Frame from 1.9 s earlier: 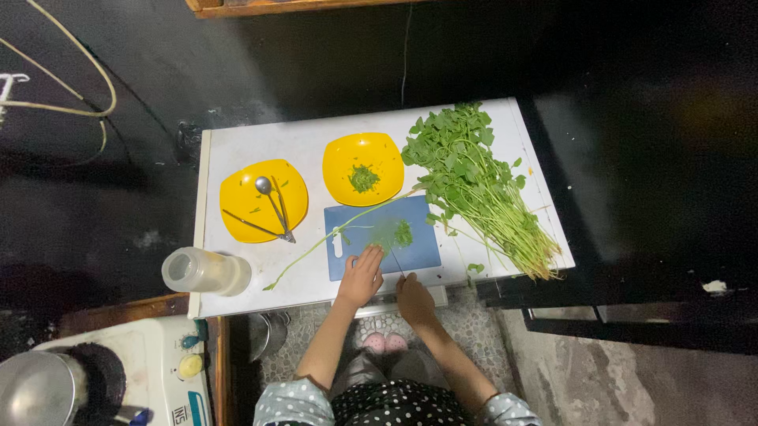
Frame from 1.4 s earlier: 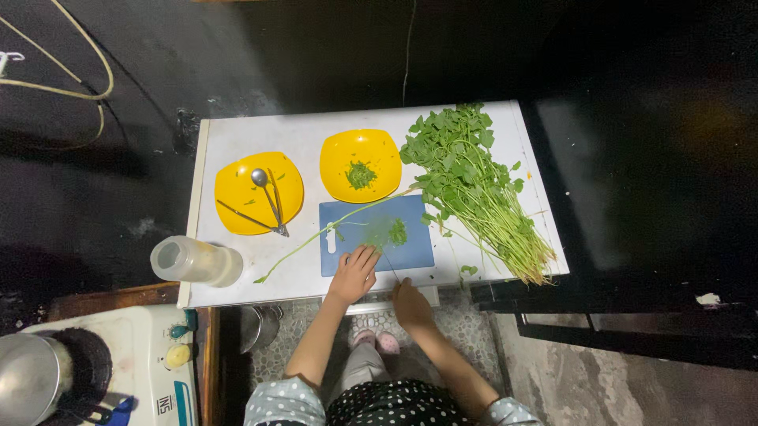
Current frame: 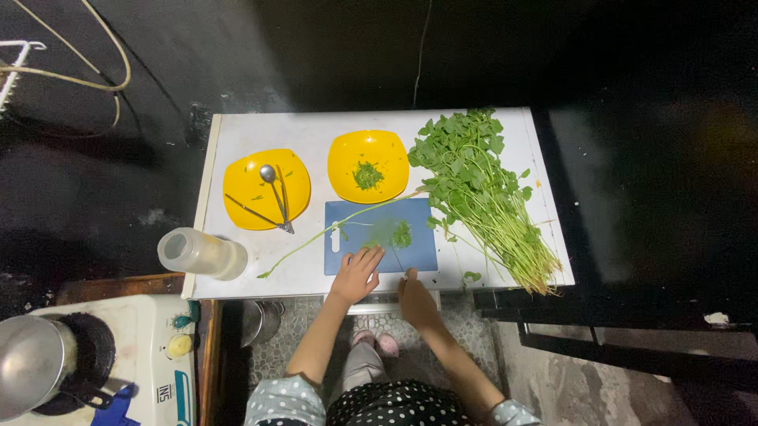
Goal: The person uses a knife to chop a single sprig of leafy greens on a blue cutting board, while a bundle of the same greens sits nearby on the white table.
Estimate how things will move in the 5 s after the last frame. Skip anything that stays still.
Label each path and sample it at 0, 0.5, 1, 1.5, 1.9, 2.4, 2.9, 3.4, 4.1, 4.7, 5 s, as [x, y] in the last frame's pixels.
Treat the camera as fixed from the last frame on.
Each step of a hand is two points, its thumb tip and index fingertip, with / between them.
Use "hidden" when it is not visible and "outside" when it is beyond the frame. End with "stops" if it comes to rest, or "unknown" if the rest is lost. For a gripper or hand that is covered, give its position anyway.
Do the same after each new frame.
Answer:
kitchen knife with black handle: [400, 264] [391, 264] [390, 264] [384, 252] [387, 256] [387, 257] [387, 259] [386, 252] [394, 256] [390, 259] [385, 250]
right hand: [403, 281]/[408, 276] [397, 294]/[397, 264] [394, 298]/[394, 268] [388, 285]/[389, 252] [390, 287]/[391, 258] [387, 293]/[391, 258] [385, 294]/[391, 263] [390, 285]/[391, 253] [393, 288]/[397, 255] [395, 288]/[393, 260] [390, 278]/[388, 251]

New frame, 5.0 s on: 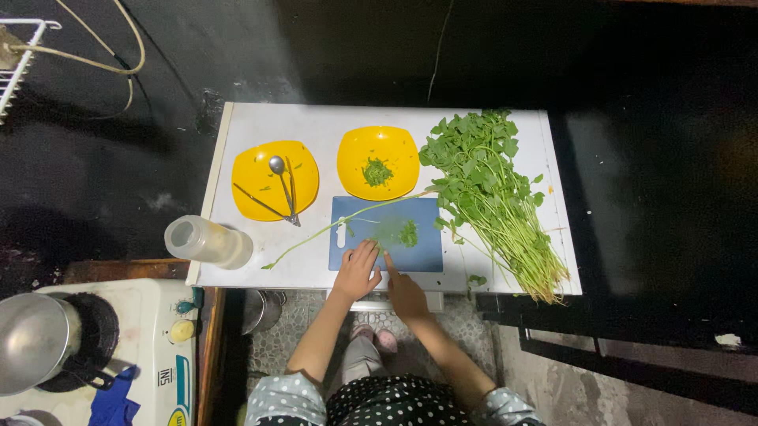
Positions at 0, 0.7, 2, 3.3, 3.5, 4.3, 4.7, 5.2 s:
kitchen knife with black handle: [386, 252] [384, 249] [390, 261] [391, 268] [389, 266] [398, 254] [395, 268] [394, 259]
right hand: [390, 281]/[389, 254] [388, 276]/[387, 247] [390, 290]/[393, 262] [394, 307]/[397, 274] [391, 301]/[395, 268] [398, 285]/[408, 256] [399, 286]/[405, 292] [395, 284]/[400, 283]

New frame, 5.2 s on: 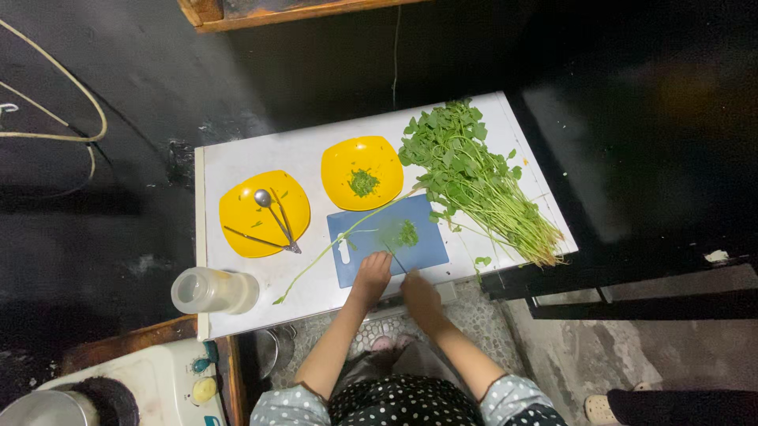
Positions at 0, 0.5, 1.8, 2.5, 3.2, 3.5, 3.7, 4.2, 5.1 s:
right hand: [407, 286]/[411, 284] [415, 304]/[419, 294] [406, 270]/[406, 279] [409, 290]/[403, 261] [399, 285]/[397, 260] [410, 308]/[408, 276] [411, 295]/[407, 264] [405, 294]/[401, 266] [404, 299]/[400, 267]

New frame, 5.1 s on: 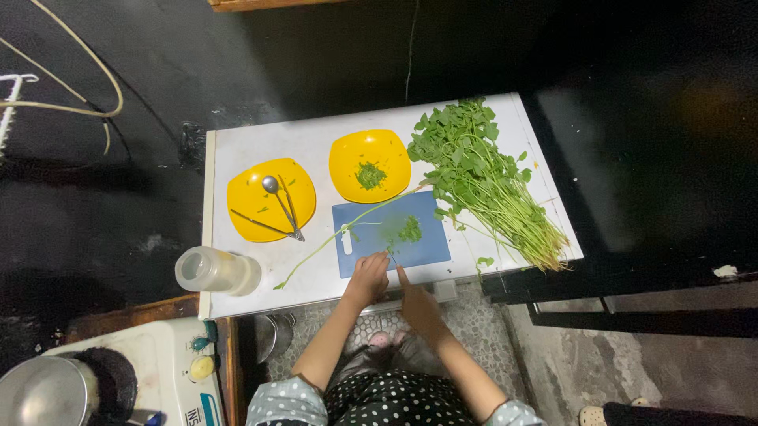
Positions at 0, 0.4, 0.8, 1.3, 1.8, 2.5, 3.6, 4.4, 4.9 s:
kitchen knife with black handle: [397, 265] [400, 251] [402, 259] [394, 262] [385, 255] [396, 253] [391, 259] [381, 252] [392, 264]
left hand: [383, 274]/[387, 259] [382, 257]/[386, 248] [385, 264]/[386, 255] [381, 270]/[385, 254] [378, 272]/[383, 256] [380, 274]/[385, 255] [380, 283]/[383, 258] [380, 283]/[381, 259] [376, 268]/[371, 247]
right hand: [403, 294]/[401, 262] [409, 280]/[405, 252] [413, 287]/[408, 260] [407, 300]/[401, 265] [398, 289]/[393, 258] [407, 288]/[402, 256] [402, 292]/[396, 257] [387, 287]/[385, 252] [410, 297]/[399, 267]

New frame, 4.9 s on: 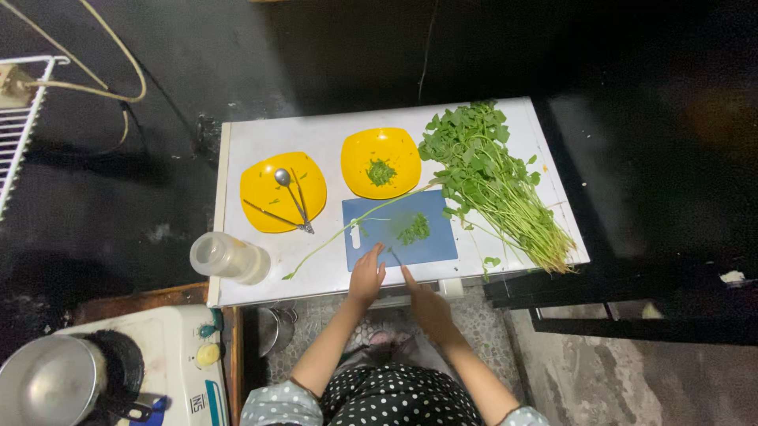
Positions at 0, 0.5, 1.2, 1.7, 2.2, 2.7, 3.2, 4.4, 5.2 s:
kitchen knife with black handle: [399, 263] [395, 262] [442, 238] [433, 227] [367, 214] [382, 224] [412, 226] [424, 256] [408, 240]
leafy green sprig: [388, 250] [389, 254] [429, 225] [436, 222] [436, 222] [389, 231] [410, 229] stops
left hand: [384, 265]/[380, 244] [384, 266]/[377, 244] [421, 254]/[438, 232] [400, 234]/[398, 227] [355, 258]/[342, 241] [379, 248]/[370, 230] [391, 240]/[390, 238] [398, 243]/[399, 233] [402, 250]/[404, 240]
right hand: [416, 296]/[406, 265] [410, 293]/[399, 267] [460, 268]/[445, 244] [451, 244]/[449, 223] [388, 219]/[388, 216] [398, 233]/[399, 229] [416, 242]/[420, 243] [423, 273]/[430, 274] [410, 254]/[417, 260]

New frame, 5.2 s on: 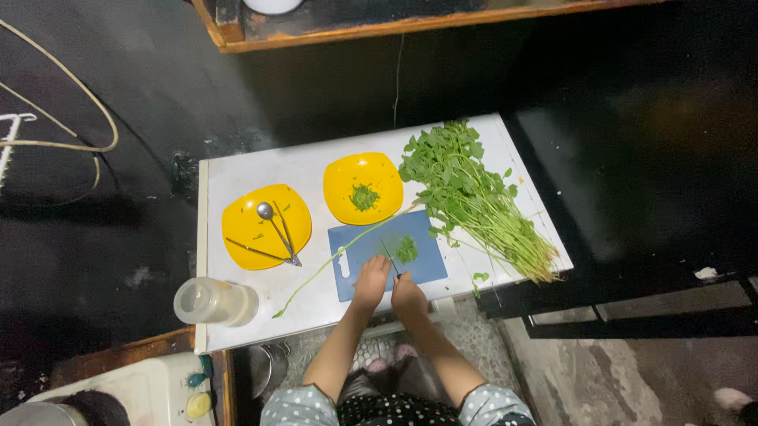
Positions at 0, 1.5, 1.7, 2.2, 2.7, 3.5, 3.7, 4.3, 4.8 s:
kitchen knife with black handle: [392, 262] [393, 272] [398, 283] [404, 287] [399, 275] [398, 291] [397, 277] [393, 266] [401, 286]
right hand: [395, 276]/[403, 281] [393, 284]/[402, 285] [399, 297]/[407, 303] [403, 306]/[410, 307] [401, 290]/[411, 295] [395, 310]/[406, 308] [401, 294]/[407, 298] [394, 280]/[404, 284] [403, 304]/[411, 308]

